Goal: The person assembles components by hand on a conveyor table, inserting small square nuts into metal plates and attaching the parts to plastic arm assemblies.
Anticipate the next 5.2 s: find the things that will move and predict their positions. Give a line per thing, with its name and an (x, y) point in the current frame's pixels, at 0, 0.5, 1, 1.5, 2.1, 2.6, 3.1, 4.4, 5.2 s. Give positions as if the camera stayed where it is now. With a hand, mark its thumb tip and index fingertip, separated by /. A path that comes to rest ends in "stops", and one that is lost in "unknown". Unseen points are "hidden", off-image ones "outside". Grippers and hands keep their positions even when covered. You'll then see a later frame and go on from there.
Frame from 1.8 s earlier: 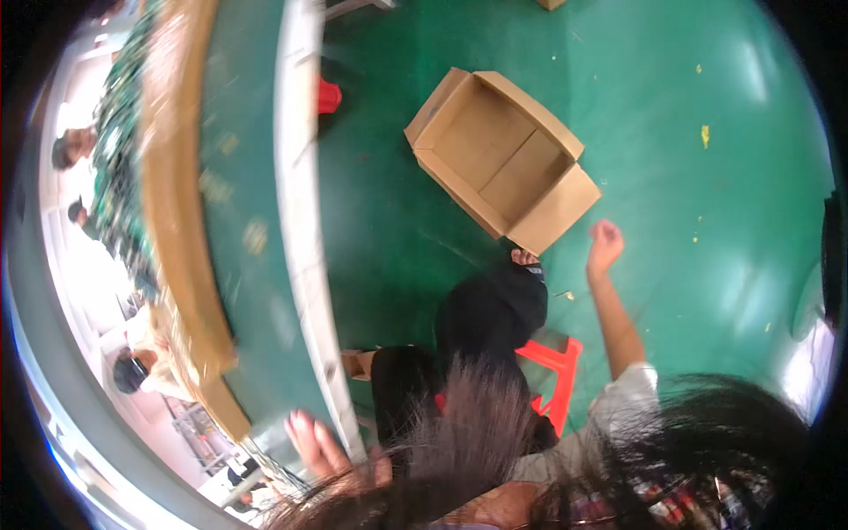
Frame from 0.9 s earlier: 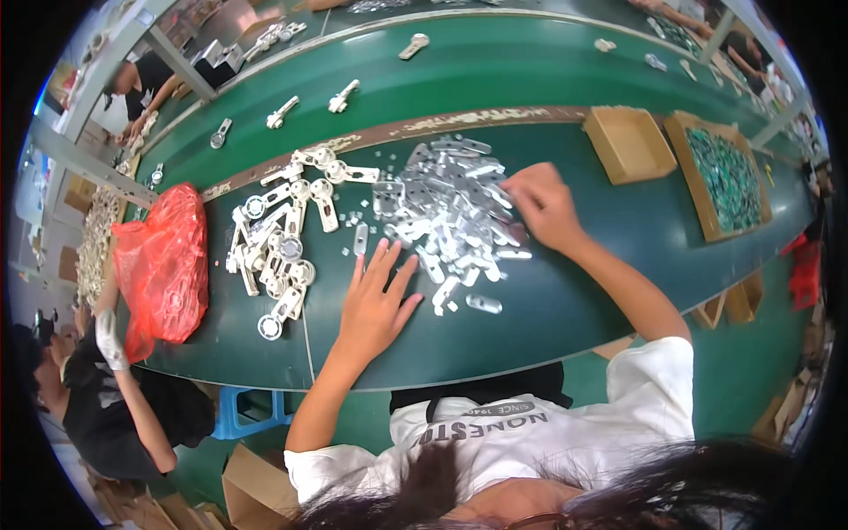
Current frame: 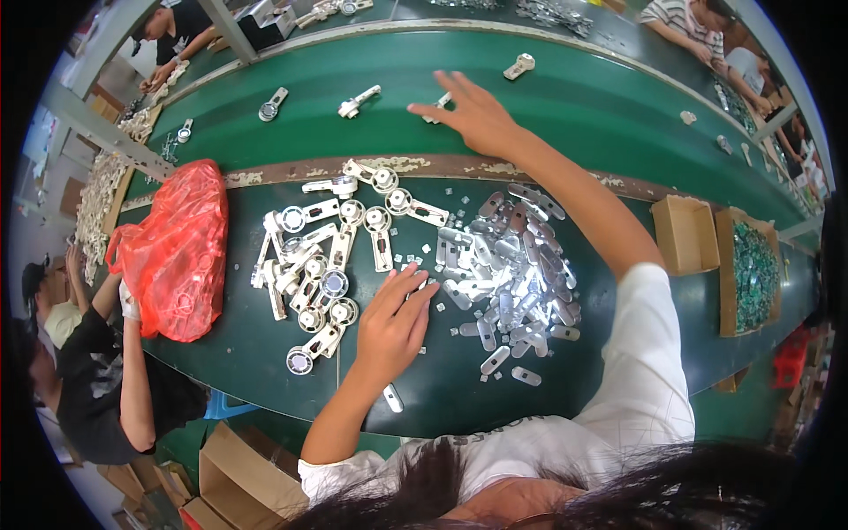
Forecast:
white plastic arm assembly: (437, 109) (526, 282) (515, 290) (421, 328) (412, 311) (405, 315) stops
oval metal plate: hidden hidden hidden hidden hidden (450, 257) (472, 290) (490, 312) (494, 306)
left hand: (423, 304)/(434, 285) (497, 349)/(482, 321) (492, 327)/(491, 316) (423, 359)/(405, 352) (415, 295)/(399, 292) (462, 248)/(466, 239) (468, 287)/(463, 289) (488, 323)/(482, 319) (493, 321)/(489, 317)
right hand: (459, 112)/(430, 94) (524, 288)/(531, 234) (513, 299)/(510, 265) (513, 241)/(506, 210) (511, 209)/(512, 207) (655, 152)/(656, 145) (689, 166)/(695, 166) (511, 312)/(502, 294) (505, 320)/(509, 311)

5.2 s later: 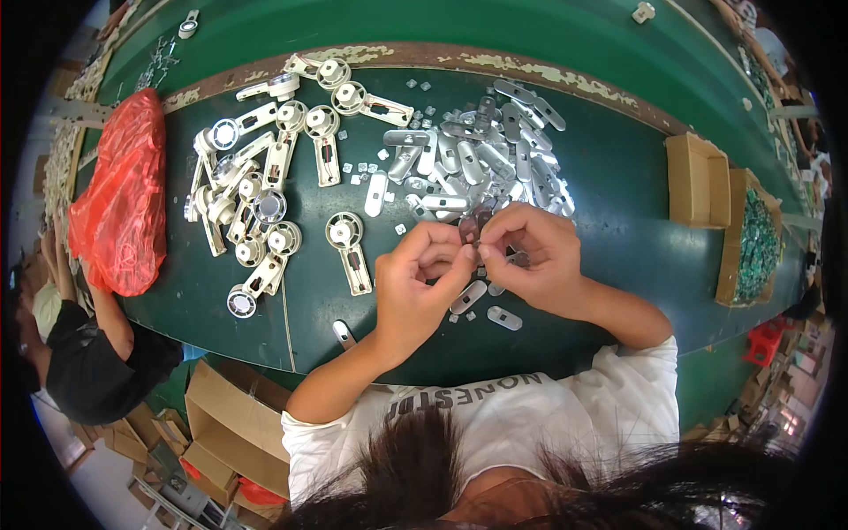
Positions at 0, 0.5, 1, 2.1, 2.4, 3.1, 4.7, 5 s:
white plastic arm assembly: hidden hidden outside (506, 238) (487, 245) (477, 244) (478, 228) (476, 253)
oval metal plate: (469, 235) (475, 249) (471, 263) (467, 274) (466, 280) hidden hidden hidden
left hand: (468, 253)/(462, 247) (463, 246)/(466, 241) (465, 252)/(463, 255) (456, 267)/(468, 254) (457, 273)/(474, 259) (464, 279)/(478, 258) (461, 292)/(462, 275) (475, 314)/(471, 312)
right hand: (483, 255)/(488, 244) (483, 248)/(489, 241) (495, 256)/(494, 241) (464, 217)/(485, 208) (452, 220)/(469, 211) (452, 223)/(464, 211) (460, 242)/(477, 212) (470, 253)/(485, 229)

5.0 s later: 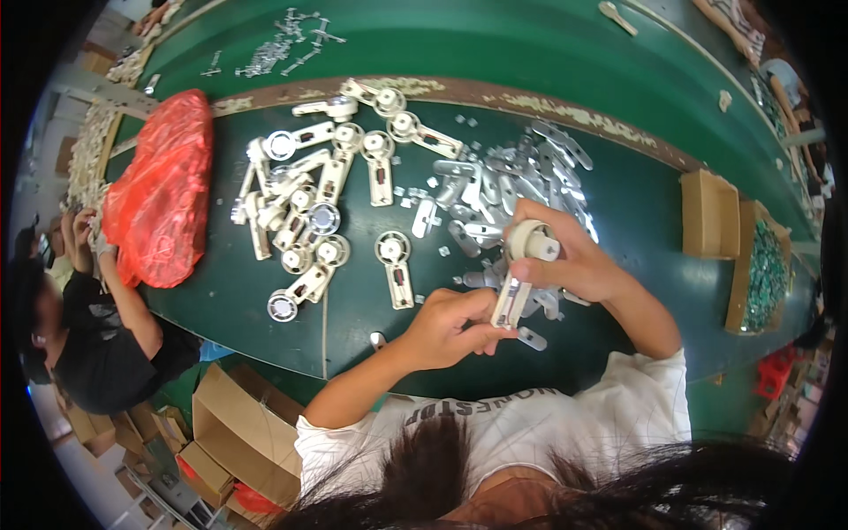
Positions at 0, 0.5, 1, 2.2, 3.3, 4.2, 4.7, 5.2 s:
white plastic arm assembly: (522, 269) (505, 252) (469, 182) hidden (618, 45) stops
oval metal plate: hidden hidden hidden (474, 238) (461, 248) (466, 260) stops
left hand: (507, 329)/(504, 327) (501, 312)/(504, 293) (468, 268)/(441, 266) (391, 298)/(379, 289) (459, 259)/(458, 250) (471, 269)/(474, 257) (472, 270)/(475, 263) (459, 255)/(470, 247)
right hand: (511, 272)/(523, 252) (497, 247)/(500, 219) (467, 173)/(472, 144) (464, 244)/(463, 238) (495, 259)/(490, 246) (489, 262)/(483, 250) (487, 270)/(493, 261) (497, 247)/(499, 222)

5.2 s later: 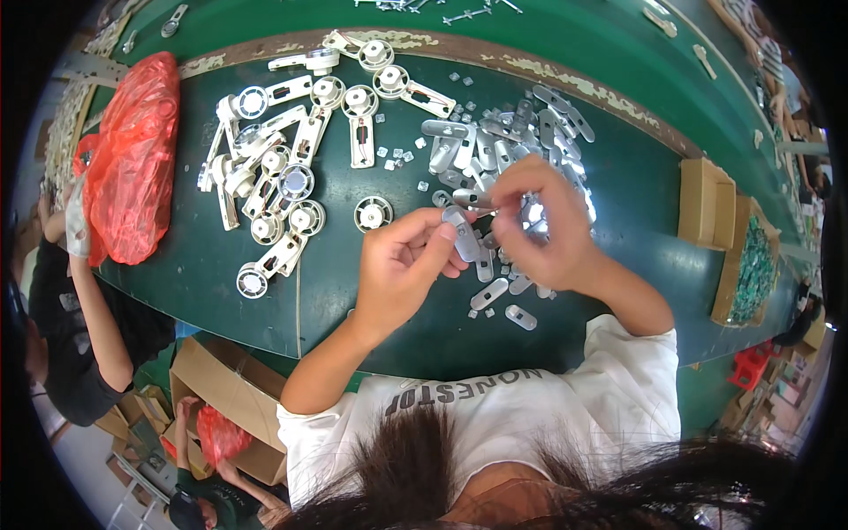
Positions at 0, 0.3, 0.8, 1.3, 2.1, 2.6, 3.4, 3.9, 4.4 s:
white plastic arm assembly: (374, 217) (374, 217) (431, 224) (463, 253) (457, 254) (462, 259) (461, 244) (461, 241) (462, 251)
oval metal plate: (462, 235) (349, 240) (400, 272) hidden hidden hidden hidden hidden hidden
left hand: (452, 228)/(464, 219) (324, 226)/(353, 230) (387, 257)/(408, 259) (449, 261)/(470, 271) (444, 264)/(465, 266) (459, 280)/(469, 259) (451, 258)/(464, 257) (463, 301)/(458, 274) (469, 319)/(454, 305)
right hand: (496, 222)/(500, 194) (408, 237)/(392, 188) (453, 220)/(455, 157) (447, 252)/(428, 209) (442, 254)/(428, 209) (447, 261)/(434, 209) (461, 259)/(455, 232) (462, 253)/(454, 228) (460, 264)/(452, 240)

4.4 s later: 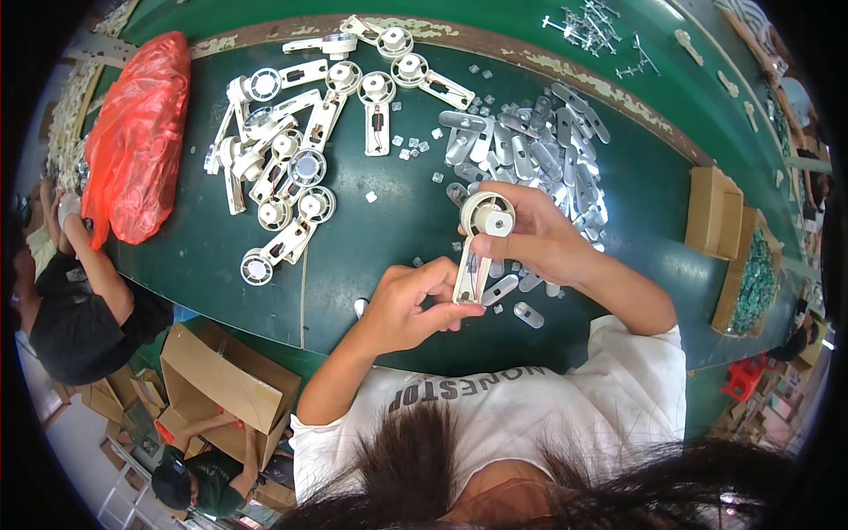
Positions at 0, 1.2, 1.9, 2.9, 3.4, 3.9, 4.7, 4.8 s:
white plastic arm assembly: (480, 242) (517, 112) outside stops
oval metal plate: hidden hidden hidden (365, 240) (357, 243) (404, 242) (423, 252) (413, 263)
left hand: (477, 312)/(462, 297) (477, 301)/(457, 228) (431, 246)/(432, 225) (371, 252)/(360, 250) (360, 252)/(357, 248) (405, 250)/(403, 246) (416, 251)/(419, 248) (406, 260)/(411, 259)
right hand: (473, 256)/(464, 231) (490, 128)/(485, 97) (595, 110)/(604, 89) (457, 180)/(451, 170) (408, 197)/(396, 188) (432, 247)/(416, 232) (446, 246)/(445, 230) (452, 169)/(447, 153)

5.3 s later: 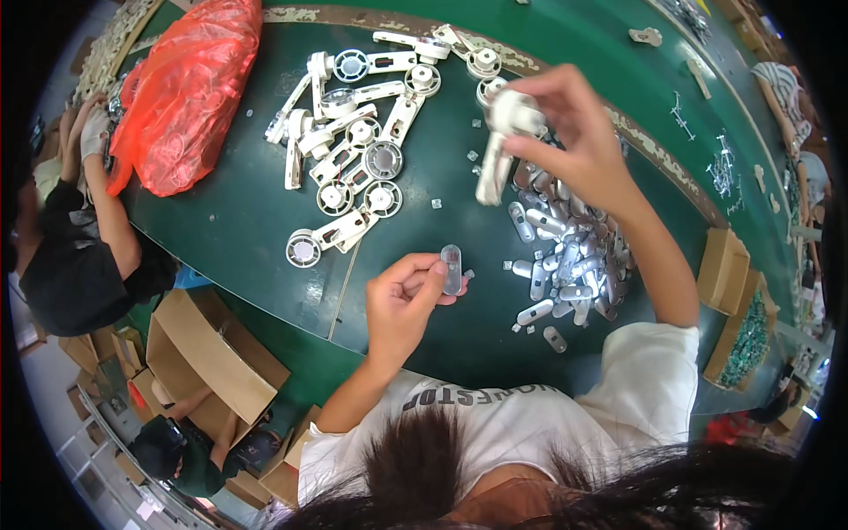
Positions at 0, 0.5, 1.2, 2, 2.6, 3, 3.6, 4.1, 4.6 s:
white plastic arm assembly: (505, 142) (505, 258) (507, 258) (537, 263) (595, 146) (640, 116) (698, 78) stops
oval metal plate: (412, 315) (412, 315) (412, 315) (412, 315) (412, 315) (416, 310) (421, 303) (426, 297) (524, 273)
left hand: (439, 264)/(449, 262) (479, 279)/(492, 274) (486, 282)/(498, 271) (501, 285)/(494, 261) (486, 286)/(468, 230) (449, 255)/(453, 232) (432, 254)/(434, 242) (419, 314)/(413, 307) (507, 293)/(510, 281)
right hand: (510, 142)/(517, 92) (502, 256)/(483, 217) (498, 264)/(487, 216) (512, 271)/(502, 228) (588, 139)/(587, 109) (645, 43)/(660, 28) (516, 275)/(511, 266) (507, 301)/(507, 291) (525, 288)/(535, 277)

